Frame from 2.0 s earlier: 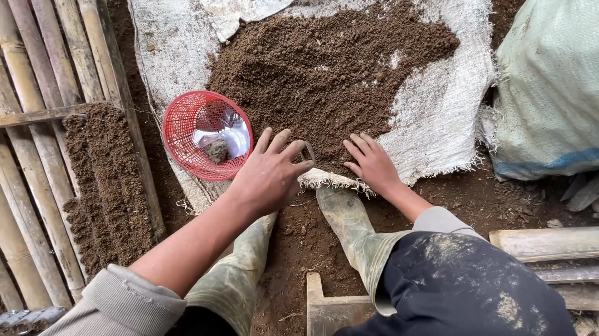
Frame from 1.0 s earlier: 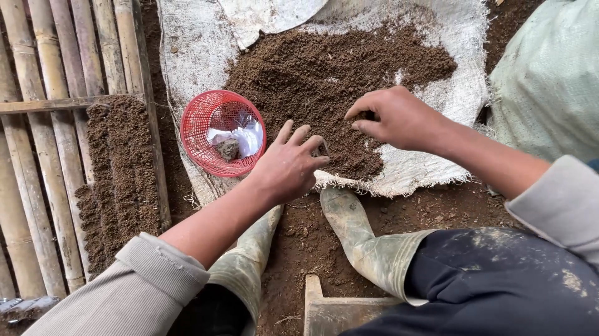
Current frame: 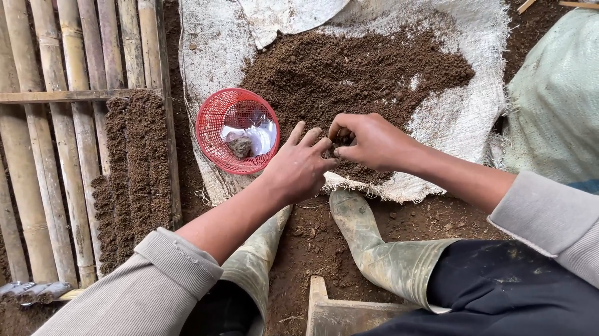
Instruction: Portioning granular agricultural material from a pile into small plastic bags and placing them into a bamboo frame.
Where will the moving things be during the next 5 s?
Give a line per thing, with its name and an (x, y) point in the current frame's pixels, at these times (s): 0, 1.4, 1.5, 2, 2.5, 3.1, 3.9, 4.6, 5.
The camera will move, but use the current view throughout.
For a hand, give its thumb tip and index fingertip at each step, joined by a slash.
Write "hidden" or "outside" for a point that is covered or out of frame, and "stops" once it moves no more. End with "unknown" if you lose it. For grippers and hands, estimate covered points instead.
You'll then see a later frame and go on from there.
small clear plastic soil bag: (329, 150) (331, 154) (333, 155) (334, 153) (313, 161) (319, 159) (323, 158) (320, 150) (320, 148)
left hand: (318, 175)/(333, 166) (319, 175)/(330, 166) (321, 176)/(333, 168) (322, 174)/(335, 162) (306, 184)/(316, 169) (314, 175)/(324, 168) (318, 173)/(325, 169) (317, 164)/(325, 158) (317, 167)/(326, 155)
right hand: (341, 157)/(335, 145) (344, 162)/(339, 158) (347, 160)/(346, 154) (344, 165)/(342, 159) (341, 123)/(327, 122) (297, 82)/(274, 69) (307, 104)/(306, 79) (349, 140)/(342, 138) (338, 134)/(334, 133)

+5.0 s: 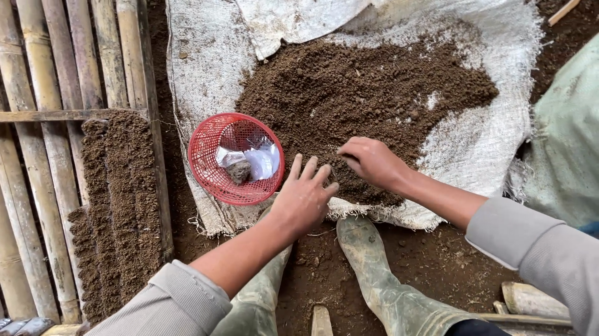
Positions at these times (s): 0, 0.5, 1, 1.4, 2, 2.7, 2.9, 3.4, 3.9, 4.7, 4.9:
small clear plastic soil bag: (328, 183) (346, 179) (355, 174) (356, 178) (353, 186) (327, 188) (321, 189) (316, 184) (328, 187) (335, 182) (334, 182)
left hand: (325, 206)/(334, 190) (339, 200)/(348, 189) (350, 197)/(355, 186) (350, 200)/(357, 189) (349, 206)/(352, 194) (322, 208)/(322, 198) (317, 210)/(318, 200) (313, 204)/(317, 193) (323, 205)/(330, 195) (329, 200)/(335, 190) (329, 200)/(336, 188)
right hand: (347, 161)/(342, 159) (358, 174)/(348, 166) (369, 174)/(356, 167) (377, 174)/(363, 166) (367, 194)/(356, 184) (362, 189)/(350, 182) (376, 190)/(352, 185) (370, 156)/(361, 136) (373, 183)/(368, 181) (353, 182)/(339, 174) (357, 190)/(339, 181)

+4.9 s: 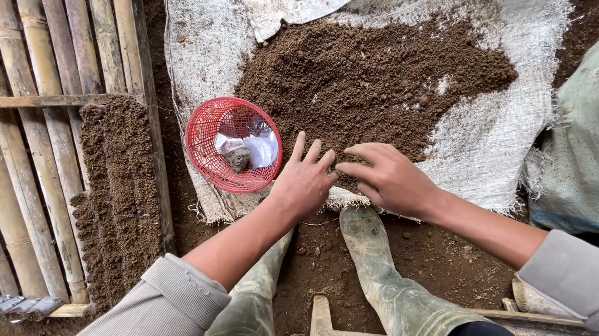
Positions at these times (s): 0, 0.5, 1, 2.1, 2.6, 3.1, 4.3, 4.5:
small clear plastic soil bag: (334, 169) (336, 169) (336, 169) (362, 157) (365, 145) (325, 148) (306, 162) (305, 161)
left hand: (327, 188)/(336, 175) (330, 189)/(334, 178) (327, 186)/(331, 178) (350, 180)/(358, 178) (364, 151)/(374, 133) (329, 163)/(335, 130) (321, 168)/(324, 142) (321, 169)/(322, 144)
right hand: (357, 178)/(338, 168) (358, 178)/(343, 165) (350, 177)/(342, 171) (355, 162)/(349, 150) (356, 144)/(352, 131) (344, 144)/(335, 132) (334, 174)/(309, 163) (338, 169)/(317, 156)

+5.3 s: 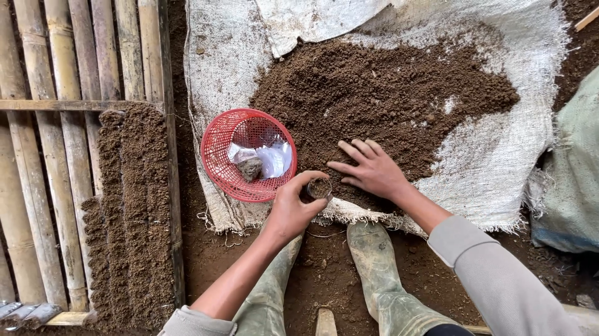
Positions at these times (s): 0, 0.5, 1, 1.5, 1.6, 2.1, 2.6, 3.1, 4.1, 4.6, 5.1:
small clear plastic soil bag: (317, 189) (318, 192) (320, 186) (324, 177) (325, 176) (324, 175) (325, 175) (327, 174) (324, 170) (318, 171) (308, 165)
left hand: (324, 201)/(328, 174) (321, 204)/(326, 179) (326, 199)/(331, 172) (328, 191)/(331, 165) (330, 189)/(332, 163) (332, 184)/(333, 160) (333, 185)/(336, 161) (333, 187)/(334, 161) (330, 182)/(331, 155) (332, 179)/(334, 156) (320, 172)/(315, 148)
right hand: (340, 181)/(328, 162) (320, 161)/(317, 137) (355, 164)/(347, 158) (351, 155)/(339, 148) (346, 163)/(334, 155) (339, 166)/(326, 162) (335, 173)/(334, 169) (346, 161)/(351, 170) (359, 150)/(348, 148) (336, 175)/(320, 166) (336, 172)/(341, 138)

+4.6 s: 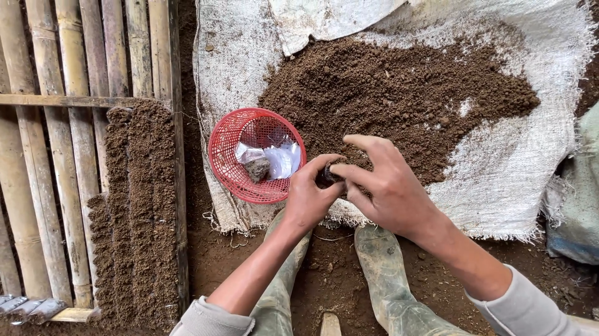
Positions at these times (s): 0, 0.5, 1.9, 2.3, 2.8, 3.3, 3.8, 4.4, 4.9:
small clear plastic soil bag: (328, 175) (318, 169) (322, 180) (328, 181) (337, 180) (332, 181) stops
left hand: (343, 184)/(345, 159) (331, 176)/(326, 152) (335, 190)/(333, 165) (334, 195)/(337, 167) (339, 191)/(342, 166) (343, 191)/(344, 167) (341, 190)/(342, 163) stops
right hand: (349, 181)/(332, 171) (346, 176)/(352, 141) (355, 184)/(352, 167) (370, 178)/(366, 172) (363, 177)/(352, 170) (346, 181)/(335, 172) (348, 186)/(340, 156) (347, 203)/(330, 173) (345, 196)/(340, 157)

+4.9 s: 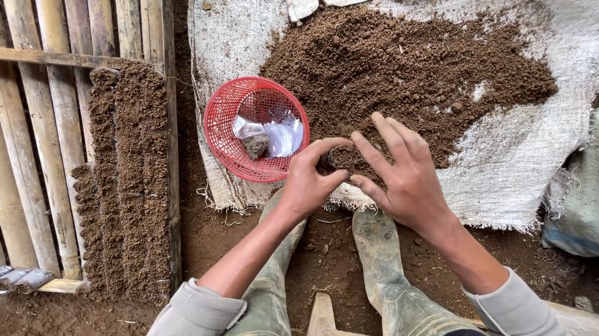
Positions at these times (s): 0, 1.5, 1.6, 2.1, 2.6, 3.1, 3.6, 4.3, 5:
small clear plastic soil bag: (337, 160) (332, 179) (332, 179) (334, 178) (338, 173) (336, 171) (338, 169) (338, 161) (328, 161)
left hand: (345, 170)/(351, 140) (337, 191)/(344, 163) (337, 193)/(345, 165) (340, 192)/(348, 165) (343, 186)/(350, 160) (341, 183)/(347, 156) (344, 182)/(350, 155) (342, 177)/(345, 149) (344, 168)/(341, 142)
right hand: (351, 178)/(348, 136) (344, 152)/(338, 118) (345, 130)/(343, 102) (325, 138)/(320, 118) (323, 143)/(325, 116) (347, 144)/(342, 134) (354, 143)/(357, 121) (376, 133)/(370, 122) (341, 189)/(326, 153)

